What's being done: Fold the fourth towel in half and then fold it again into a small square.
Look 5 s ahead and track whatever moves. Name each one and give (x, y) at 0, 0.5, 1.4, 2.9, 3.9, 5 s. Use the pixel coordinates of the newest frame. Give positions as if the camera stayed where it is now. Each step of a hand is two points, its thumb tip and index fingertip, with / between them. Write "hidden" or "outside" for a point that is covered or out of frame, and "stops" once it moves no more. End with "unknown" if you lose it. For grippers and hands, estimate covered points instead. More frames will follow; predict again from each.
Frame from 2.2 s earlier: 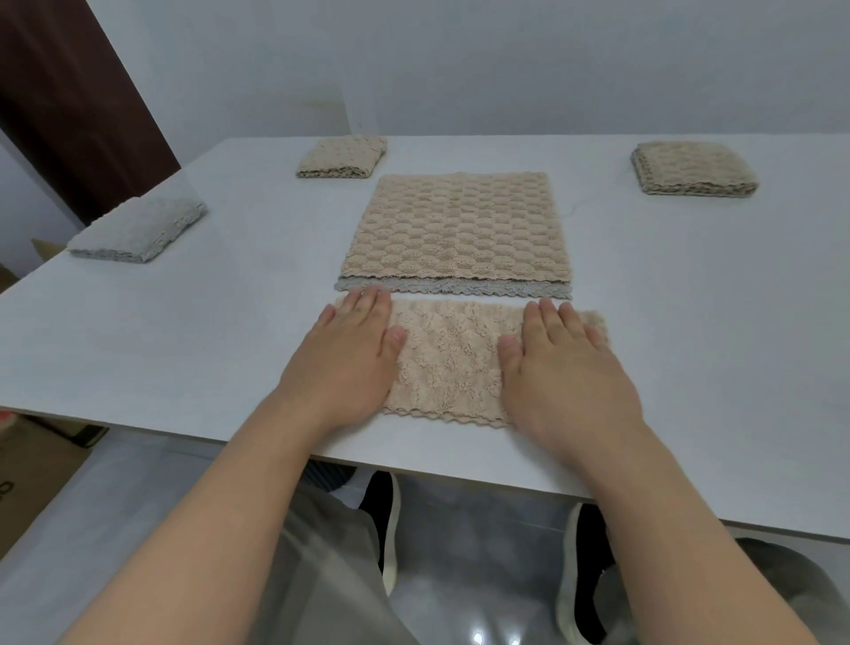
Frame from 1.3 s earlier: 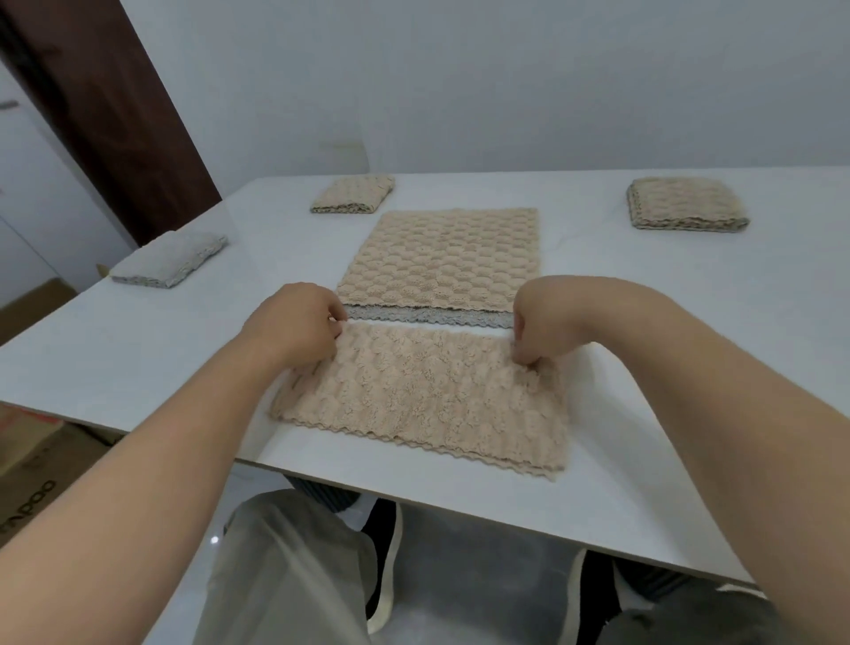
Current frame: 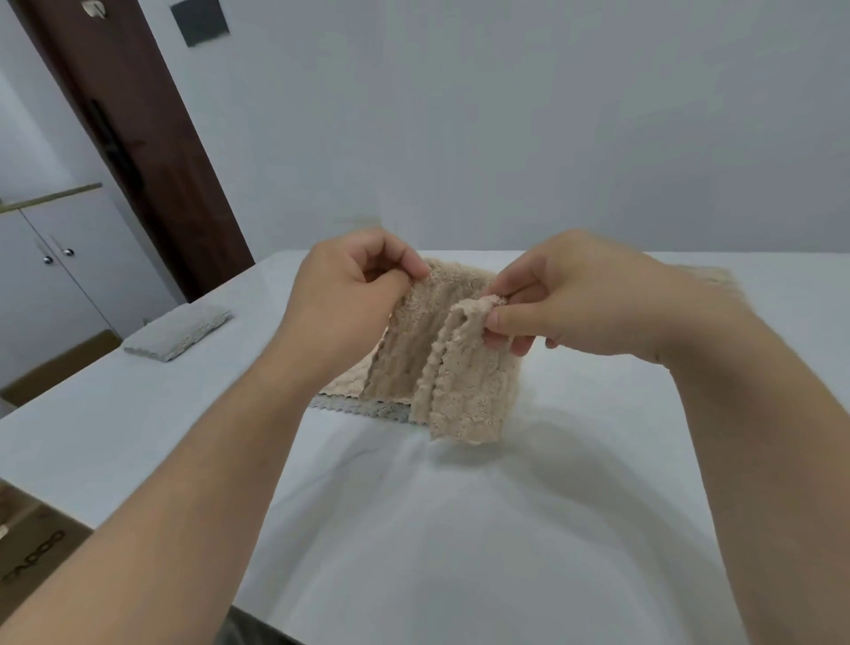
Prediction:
beige textured towel: (452, 356) (460, 373) (467, 359) (464, 371) (424, 354) (399, 378)
left hand: (395, 283)/(422, 280) (430, 282)/(442, 295) (450, 310)/(447, 317) (438, 318)/(439, 291) (424, 295)/(411, 308) (363, 311)/(375, 325)
right hand: (491, 316)/(478, 326) (463, 294)/(469, 301) (460, 283)/(467, 286) (457, 298)/(451, 285) (450, 298)/(474, 312) (422, 319)/(461, 339)

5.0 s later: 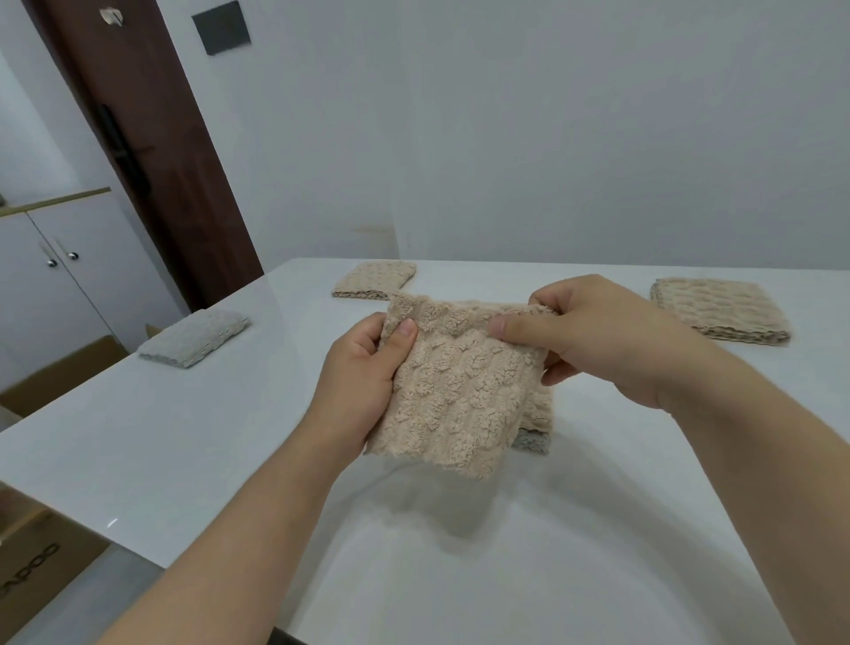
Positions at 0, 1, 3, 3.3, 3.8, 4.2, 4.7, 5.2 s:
beige textured towel: (454, 388) (457, 368) (496, 309) (487, 309) (475, 301) (458, 294) (506, 324) (488, 362)
left hand: (413, 319)/(423, 333) (405, 284)/(429, 315) (455, 281)/(457, 291) (453, 277)/(454, 285) (438, 257)/(430, 265) (442, 225)/(434, 237) (480, 253)/(470, 268) (450, 310)/(427, 304)
right hand: (483, 328)/(522, 349) (492, 299)/(483, 322) (572, 339)/(547, 319) (579, 355)/(547, 346) (549, 349)/(546, 338) (501, 308)/(504, 331) (564, 284)/(531, 324) (542, 308)/(538, 340)

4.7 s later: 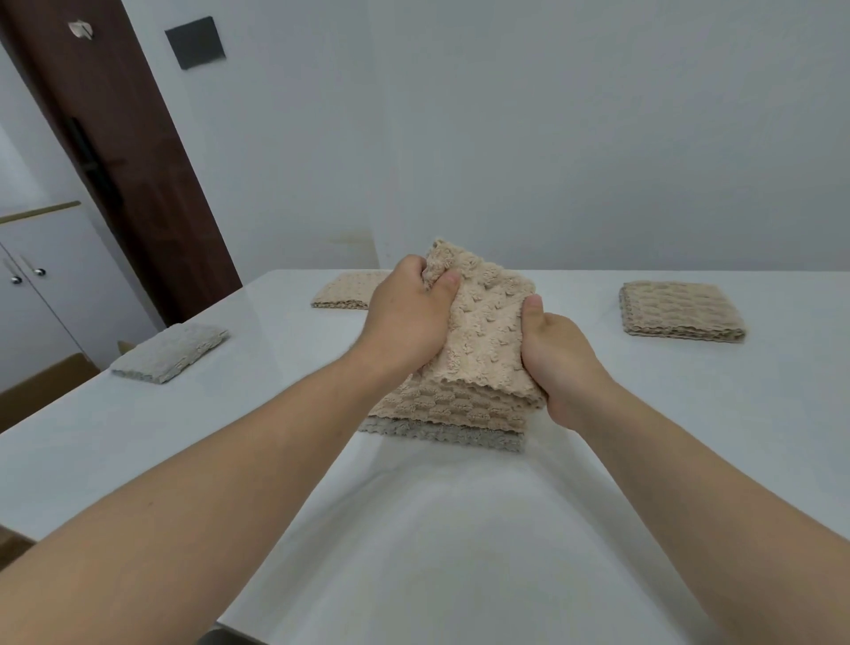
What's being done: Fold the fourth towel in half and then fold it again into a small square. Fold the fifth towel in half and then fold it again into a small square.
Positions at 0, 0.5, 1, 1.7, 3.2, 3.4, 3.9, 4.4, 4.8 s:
beige textured towel: (478, 328) (463, 366) (456, 372) (359, 415) (239, 393) stops
left hand: (451, 261)/(443, 276) (426, 316)/(403, 312) (435, 350)/(430, 317) (329, 451)/(345, 370) (220, 399)/(261, 353) (217, 400)/(262, 356) (258, 366)/(273, 346) (261, 347)/(270, 333) (337, 318)/(349, 315)
right hand: (533, 289)/(504, 329) (514, 313)/(512, 343) (490, 328)/(491, 313) (384, 409)/(405, 351) (252, 393)/(276, 386) (251, 394)/(277, 392) (252, 382)/(288, 356) (261, 375)/(294, 346) (430, 328)/(444, 304)

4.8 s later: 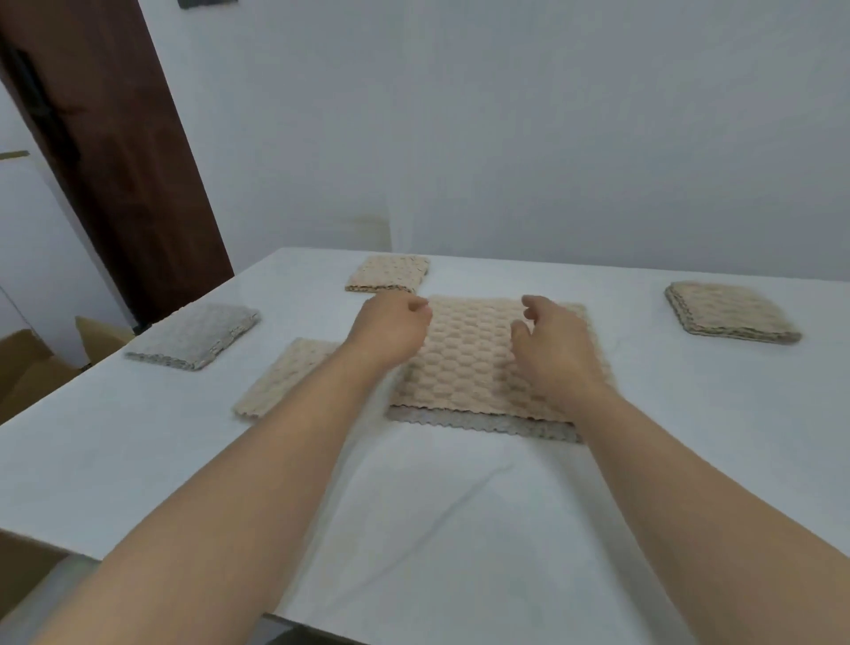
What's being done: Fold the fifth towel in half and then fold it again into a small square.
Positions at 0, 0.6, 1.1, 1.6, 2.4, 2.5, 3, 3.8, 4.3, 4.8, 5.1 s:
beige textured towel: (483, 352) (515, 355) (515, 355) (516, 356) (523, 361) (523, 362) (520, 366) (527, 377) stops
left hand: (422, 306)/(427, 303) (419, 333)/(416, 348) (422, 333)/(429, 317) (434, 330)/(445, 316) (487, 335)/(462, 305) (491, 345)/(448, 294) (464, 345)/(465, 333) (431, 352)/(459, 362) (450, 343)/(472, 338) (436, 367)/(458, 385) (446, 391)/(459, 392)
right hand: (521, 320)/(527, 296) (608, 335)/(607, 356) (596, 334)/(593, 338) (594, 340)/(566, 318) (544, 334)/(554, 345) (547, 329)/(568, 351) (551, 352)/(581, 359) (608, 407)/(604, 393) (598, 386)/(594, 378) (592, 387)/(585, 402) (576, 396)/(584, 404)

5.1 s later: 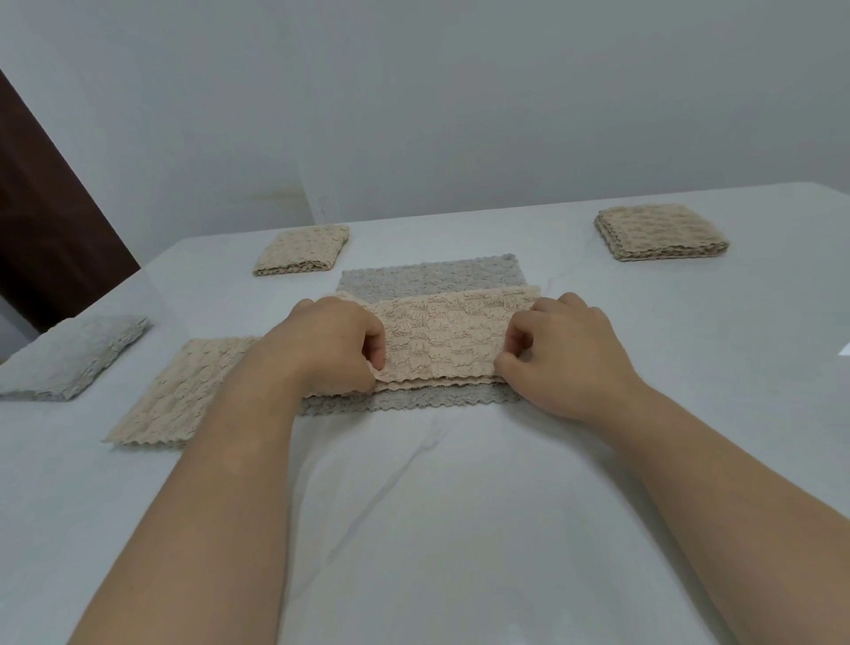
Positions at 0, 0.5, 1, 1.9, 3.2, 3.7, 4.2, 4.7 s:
beige textured towel: (442, 338) (434, 338) (433, 336) (433, 319) (463, 291) (458, 329) (462, 336) (466, 330)
left hand: (361, 371)/(375, 369) (379, 396)/(373, 374) (368, 372)/(376, 372) (331, 308)/(354, 307) (374, 248)/(372, 274) (365, 307)/(340, 302) (372, 304)/(358, 342) (374, 324)/(381, 305)
right hand: (503, 350)/(513, 357) (495, 360)/(489, 357) (485, 376)/(479, 354) (522, 314)/(526, 318) (581, 262)/(574, 264) (577, 291)/(581, 277) (573, 298)/(595, 296) (572, 308)/(583, 292)

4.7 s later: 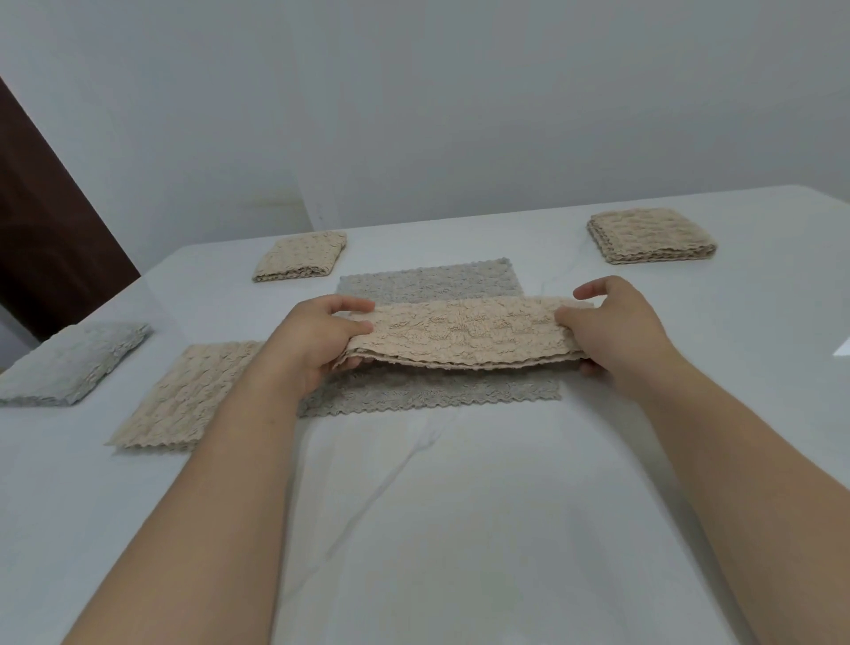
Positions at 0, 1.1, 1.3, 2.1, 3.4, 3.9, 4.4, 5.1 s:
beige textured towel: (461, 332) (462, 336) (463, 327) (464, 326) (464, 312) (465, 297) (482, 325) (490, 336)
left hand: (371, 328)/(378, 309) (365, 297)/(371, 279) (362, 278)/(364, 269) (358, 272)/(347, 251) (346, 258)/(338, 256) (353, 231)/(339, 241) (462, 247)/(459, 250) (473, 252)/(481, 249)
right hand: (564, 309)/(574, 294) (561, 287)/(551, 280) (565, 267)/(571, 267) (576, 258)/(568, 266) (577, 251)/(584, 246) (573, 233)/(592, 230) (496, 270)/(496, 261) (493, 279)/(503, 261)

